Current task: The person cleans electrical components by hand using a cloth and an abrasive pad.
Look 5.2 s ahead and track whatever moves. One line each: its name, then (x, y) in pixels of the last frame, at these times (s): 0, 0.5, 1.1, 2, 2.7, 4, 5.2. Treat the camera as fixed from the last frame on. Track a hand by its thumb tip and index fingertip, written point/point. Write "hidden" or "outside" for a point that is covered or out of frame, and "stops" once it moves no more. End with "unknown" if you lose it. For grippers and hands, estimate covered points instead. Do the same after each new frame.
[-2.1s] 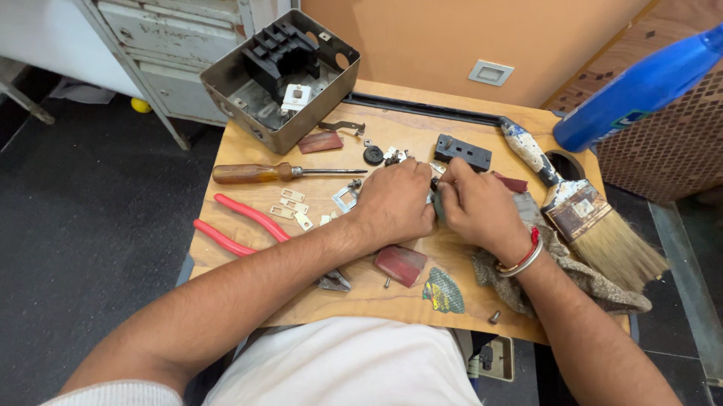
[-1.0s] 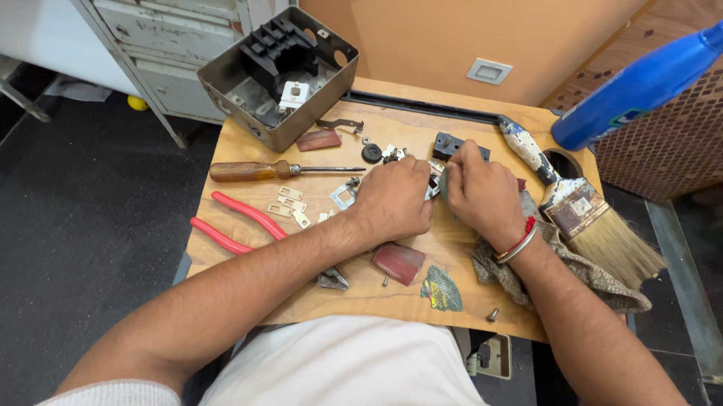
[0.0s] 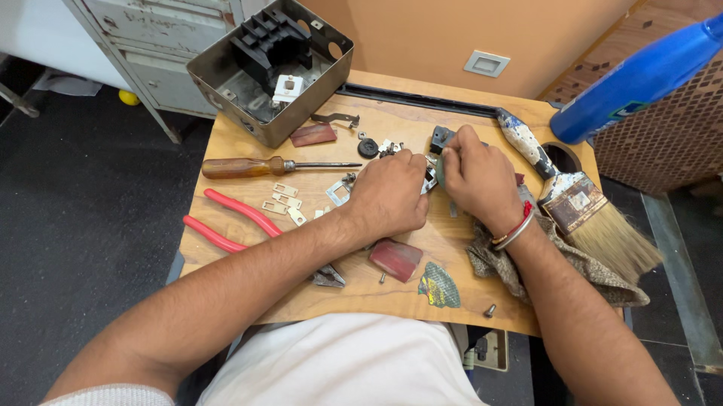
green abrasive pad: (441, 171) (436, 184) (438, 174) (437, 179) (442, 170) (440, 171) (474, 188)
left hand: (421, 199)/(412, 174) (422, 198)/(414, 171) (423, 201)/(414, 174) (423, 199)/(414, 174) (425, 200)/(415, 174) (423, 197)/(415, 175) (447, 152)/(442, 155)
right hand: (446, 153)/(453, 152) (444, 162)/(452, 159) (446, 159)/(454, 155) (447, 158)/(454, 155) (450, 153)/(461, 148) (451, 153)/(461, 150) (476, 152)/(466, 179)

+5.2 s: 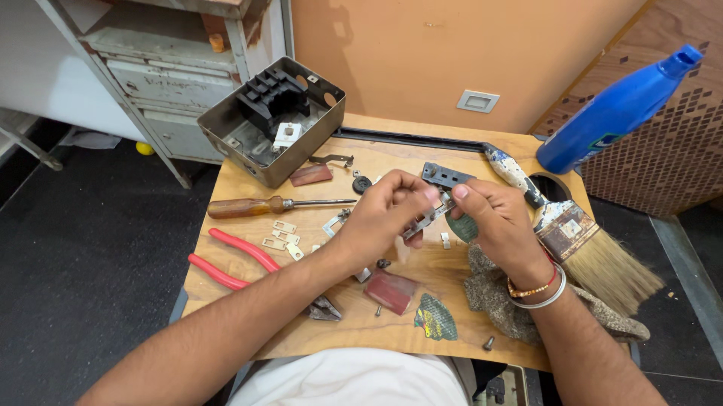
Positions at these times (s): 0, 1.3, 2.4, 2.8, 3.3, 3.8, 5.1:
green abrasive pad: (462, 226) (451, 211) (455, 207) (457, 205) (454, 217) (452, 228) (444, 237)
small metal and black switch contact assembly: (427, 217) (421, 212) (432, 223) (426, 222) (419, 228) (420, 238) (414, 228)
left hand: (431, 194)/(429, 196) (420, 186)/(426, 216) (431, 203)/(426, 235) (425, 197)/(426, 231) (434, 234)/(417, 232) (427, 262)/(416, 224) (408, 241)/(415, 218)
right hand: (461, 192)/(455, 217) (453, 186)/(457, 176) (458, 181)/(468, 185) (470, 176)/(476, 176) (453, 208)/(447, 195) (450, 226)/(449, 205) (431, 271)/(429, 227)

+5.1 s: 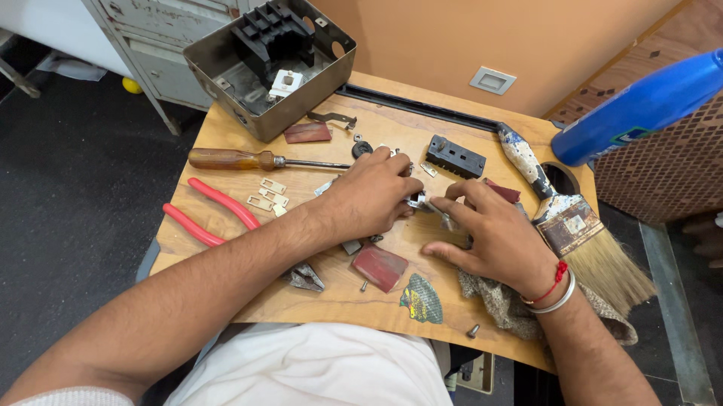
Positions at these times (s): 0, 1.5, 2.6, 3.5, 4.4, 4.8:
green abrasive pad: (448, 214) (435, 210) (436, 206) (436, 209) (437, 207) (432, 208)
right hand: (430, 248)/(433, 202) (436, 179)/(445, 185) (442, 174)/(452, 186) (442, 177)/(450, 193) (442, 174)/(453, 190) (443, 172)/(451, 185)

